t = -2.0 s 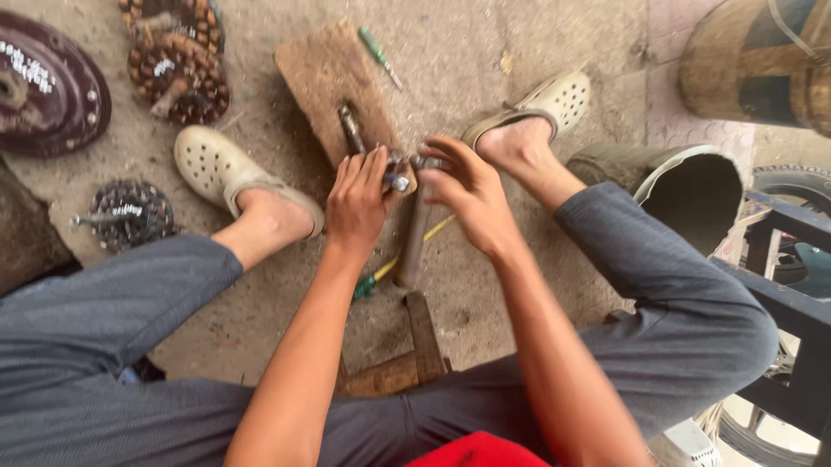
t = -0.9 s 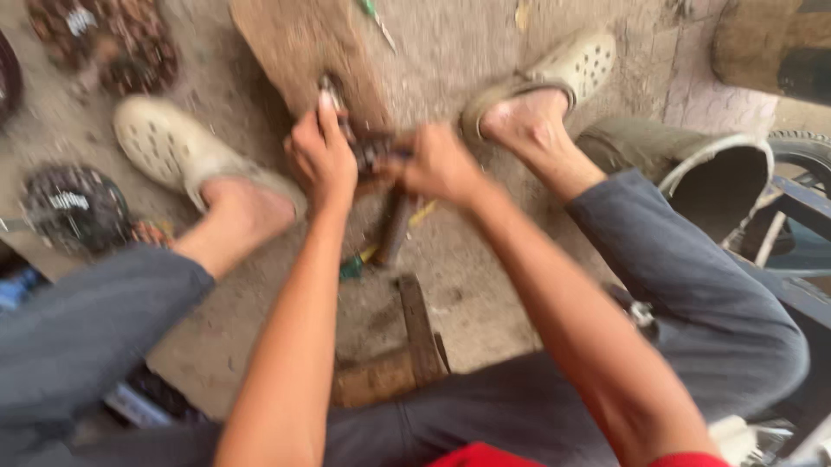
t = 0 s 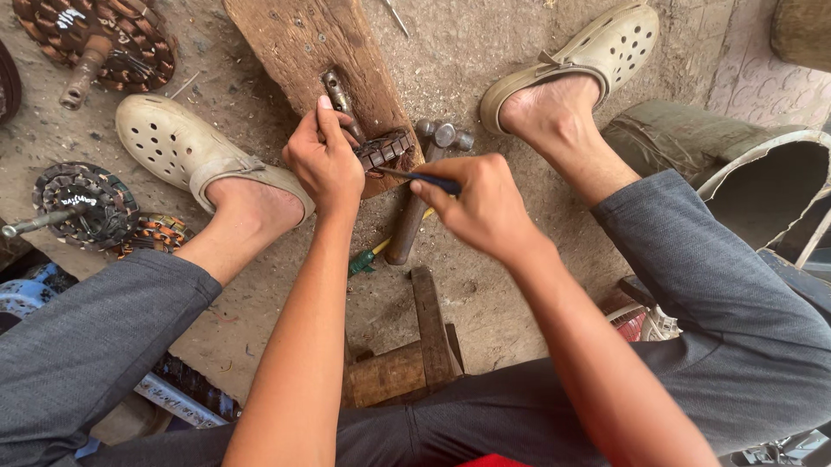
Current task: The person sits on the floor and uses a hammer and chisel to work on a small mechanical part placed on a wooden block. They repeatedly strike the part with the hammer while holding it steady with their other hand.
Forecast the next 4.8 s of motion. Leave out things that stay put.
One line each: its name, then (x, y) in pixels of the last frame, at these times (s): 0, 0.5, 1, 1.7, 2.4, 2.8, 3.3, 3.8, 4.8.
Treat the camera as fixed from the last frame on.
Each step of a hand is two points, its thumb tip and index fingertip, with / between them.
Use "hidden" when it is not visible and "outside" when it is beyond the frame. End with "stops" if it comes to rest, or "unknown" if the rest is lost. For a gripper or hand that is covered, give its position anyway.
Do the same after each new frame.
ball-peen hammer with wooden handle: (418, 197) (418, 197) (418, 197) (418, 197) (418, 197) (418, 197) (418, 197) (418, 197) (425, 181)
blue-handled chisel: (422, 178) (412, 181) (414, 214) (436, 214) (426, 228) (405, 226) (401, 219) (374, 197) (370, 200)
fan stator with metal shaft: (377, 152) (374, 149) (377, 156) (371, 156) (371, 164) (373, 159) (373, 157) (361, 169) (374, 151)
left hand: (321, 101)/(345, 127) (320, 100)/(346, 126) (326, 101)/(346, 122) (375, 173)/(349, 169) (359, 193)/(340, 167) (365, 190)/(344, 148) (369, 186)/(346, 144) (368, 220)/(343, 147) (366, 198)/(379, 151)
right hand: (415, 185)/(415, 169) (419, 189)/(414, 180) (420, 218)/(407, 208) (457, 226)/(434, 213) (436, 250)/(431, 225) (418, 252)/(409, 230) (404, 243)/(394, 220) (396, 208)/(390, 200) (394, 219)/(426, 216)

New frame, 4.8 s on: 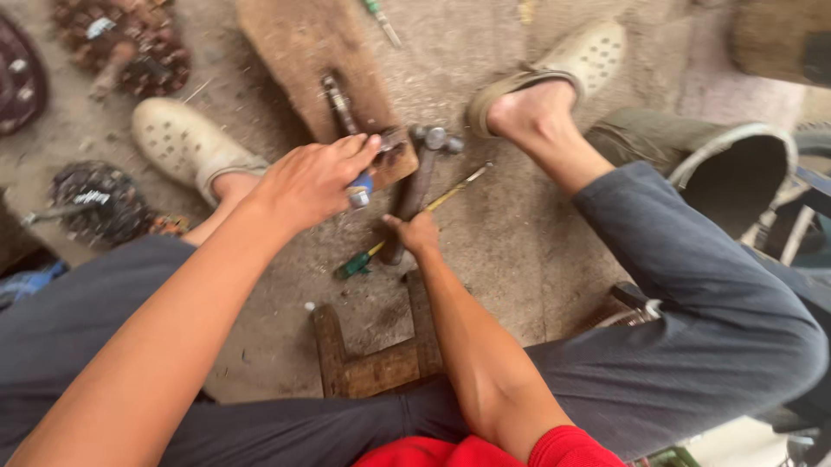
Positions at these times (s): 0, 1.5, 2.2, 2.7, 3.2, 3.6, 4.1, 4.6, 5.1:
ball-peen hammer with wooden handle: (414, 192) (430, 251) (443, 250) (448, 255) (461, 257) (505, 279) (442, 263) (521, 257) (523, 246)
blue-handled chisel: (361, 187) hidden (374, 168) (377, 160) (373, 191) (356, 173) (361, 153) (374, 153) (343, 128)
fan stator with metal shaft: (364, 140) (347, 127) (350, 145) (353, 133) (353, 163) (354, 157) (356, 151) (342, 141) (348, 151)
left hand: (358, 185)/(369, 141) (373, 161)/(379, 123) (368, 167)/(364, 140) (369, 174)/(374, 147) (360, 182)/(383, 149) (348, 191)/(365, 134) (349, 193)/(351, 133) (392, 176)/(360, 121) (347, 139)/(337, 117)
right hand: (385, 227)/(416, 226) (473, 325)/(495, 304) (466, 330)/(491, 313) (461, 342)/(489, 324) (472, 331)/(497, 321) (498, 359)/(507, 360) (440, 337)/(466, 303) (505, 328)/(512, 332) (512, 297)/(512, 305)

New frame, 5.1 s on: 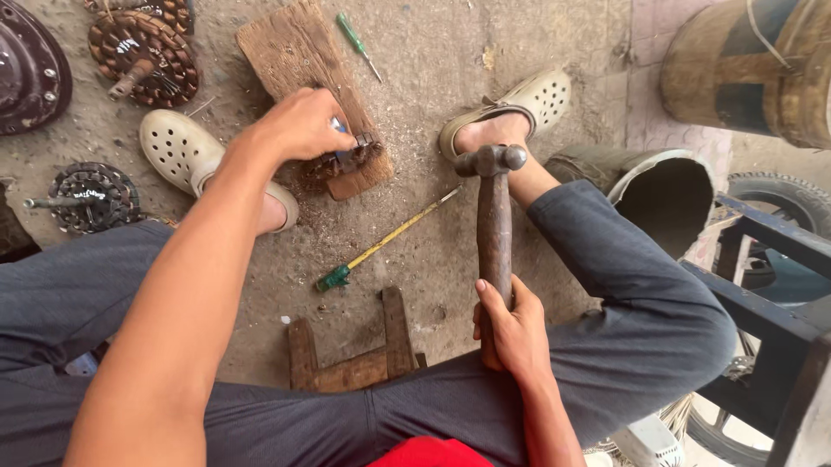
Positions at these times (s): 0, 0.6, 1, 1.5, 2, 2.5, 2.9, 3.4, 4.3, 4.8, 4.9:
ball-peen hammer with wooden handle: (493, 240) (498, 234) (497, 245) (497, 241) (492, 242) (417, 235) (411, 230) (460, 172) (414, 212) stops
blue-handled chisel: (341, 135) (317, 133) (347, 149) (348, 155) (349, 162) (316, 160) (286, 158) (242, 156) (406, 239) (401, 194) (387, 182)
fan stator with metal shaft: (344, 156) (352, 154) (352, 154) (352, 154) (351, 140) (339, 138) (339, 147) (346, 156) stops
left hand: (344, 143)/(337, 127) (329, 136)/(310, 124) (360, 147)/(335, 142) (359, 138)/(343, 144) (359, 147)/(352, 127) (368, 157)/(365, 136) (368, 158)/(361, 135) (256, 127)/(256, 103) (384, 268)/(380, 267) (309, 179)/(301, 146) (315, 185)/(304, 139)
right hand: (482, 281)/(482, 292) (487, 273)/(487, 288) (485, 283)/(487, 297) (485, 287)/(487, 298) (482, 290)/(484, 298) (430, 297)/(450, 272) (433, 291)/(456, 269) (452, 218)/(466, 225) (423, 252)/(414, 217) (406, 210)/(410, 190) (399, 205)/(401, 184)

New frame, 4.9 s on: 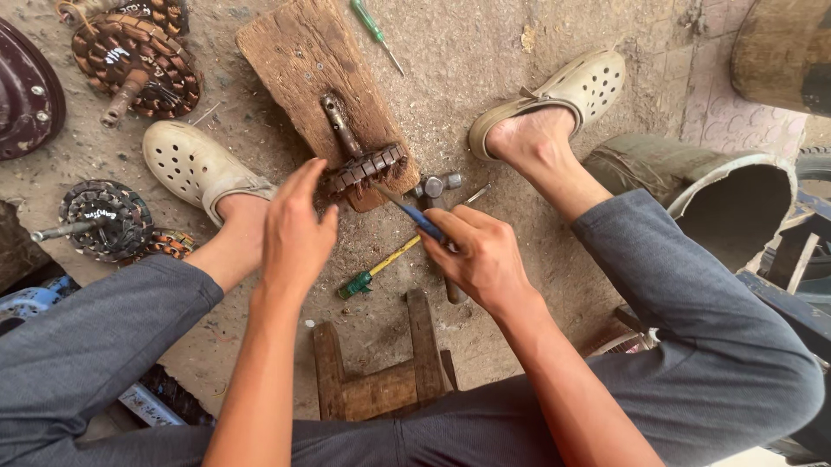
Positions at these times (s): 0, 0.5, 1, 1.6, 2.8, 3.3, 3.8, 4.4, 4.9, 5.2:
ball-peen hammer with wooden handle: (443, 233) (443, 233) (443, 233) (443, 233) (466, 301) (457, 292) (500, 264) (439, 261) (415, 234) (415, 234)
blue-handled chisel: (413, 213) (393, 206) (381, 214) (386, 227) (384, 194) (385, 203) (375, 177) (380, 251) (575, 295) (589, 264)
fan stator with metal shaft: (364, 169) (368, 166) (375, 171) (374, 172) (367, 182) (366, 194) (364, 179) (384, 211) (384, 211) (378, 179)
left hand: (333, 208)/(319, 159) (362, 219)/(337, 158) (378, 219)/(342, 160) (375, 197)/(374, 158) (391, 209)/(360, 147) (394, 210)/(360, 150) (389, 180)/(367, 138) (374, 272)/(357, 265) (369, 218)/(354, 190) (344, 173)/(335, 147)
right hand: (427, 238)/(428, 216) (404, 235)/(408, 211) (385, 235)/(387, 218) (397, 247)/(396, 213) (476, 347)/(480, 330) (470, 339)/(477, 334) (508, 325)/(500, 302) (438, 275)/(443, 234) (602, 321)/(600, 296) (612, 289)/(610, 265)

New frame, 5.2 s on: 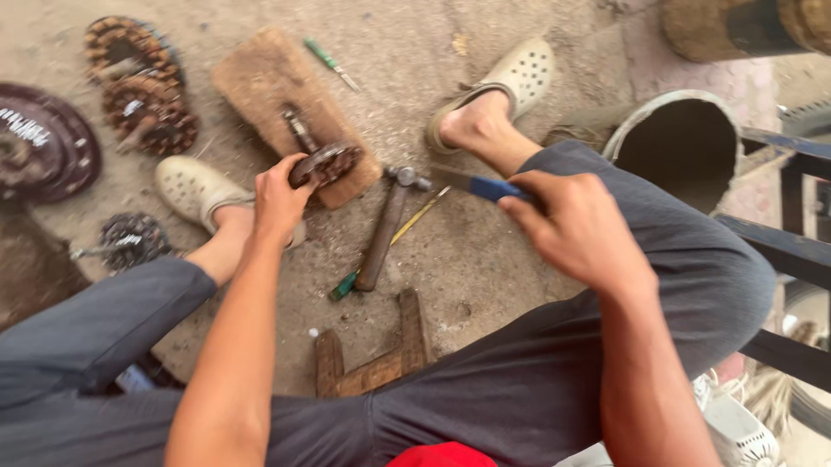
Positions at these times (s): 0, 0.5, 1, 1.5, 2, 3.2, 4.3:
blue-handled chisel: (483, 187) (483, 193) (466, 191) (430, 186) (364, 190) (356, 178) hidden
fan stator with metal shaft: (325, 163) (334, 165) (328, 153) (331, 155) (320, 152) (315, 155) (295, 145)
left hand: (317, 179)/(308, 159) (328, 176)/(330, 153) (336, 163)/(333, 139) (334, 166)/(330, 138) (338, 168)/(332, 148) (341, 169)/(332, 148) (340, 157)/(342, 168)
right hand: (503, 202)/(507, 187) (500, 201)/(506, 189) (482, 201)/(490, 190) (457, 203)/(456, 204) (379, 212)/(380, 214) (377, 206)/(366, 182) (341, 153)/(334, 150)

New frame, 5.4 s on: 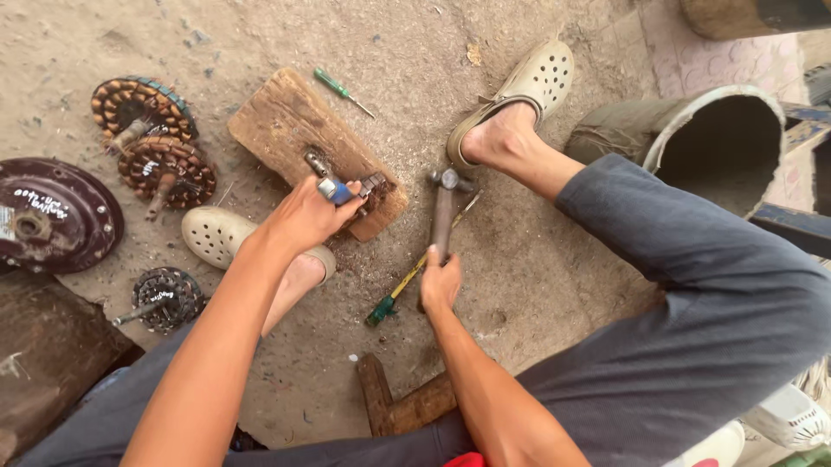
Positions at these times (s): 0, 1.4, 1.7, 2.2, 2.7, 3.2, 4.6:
ball-peen hammer with wooden handle: (441, 227) (451, 277) (467, 259) (422, 272) (402, 284) (374, 318) (402, 298)
blue-handled chisel: (338, 192) (374, 189) (374, 192) (375, 201) (371, 204) hidden (371, 196)
left hand: (363, 201)/(356, 191) (371, 205)/(366, 194) (368, 215)/(363, 208) (368, 208)/(366, 199) (367, 204)/(362, 193) (376, 211)/(364, 202) (366, 209)/(361, 183)
right hand: (434, 250)/(449, 256) (462, 323)/(482, 289) (471, 323)/(486, 293) (465, 307)/(490, 283) (469, 316)/(484, 287) (450, 332)/(461, 307) (444, 331)/(472, 315)

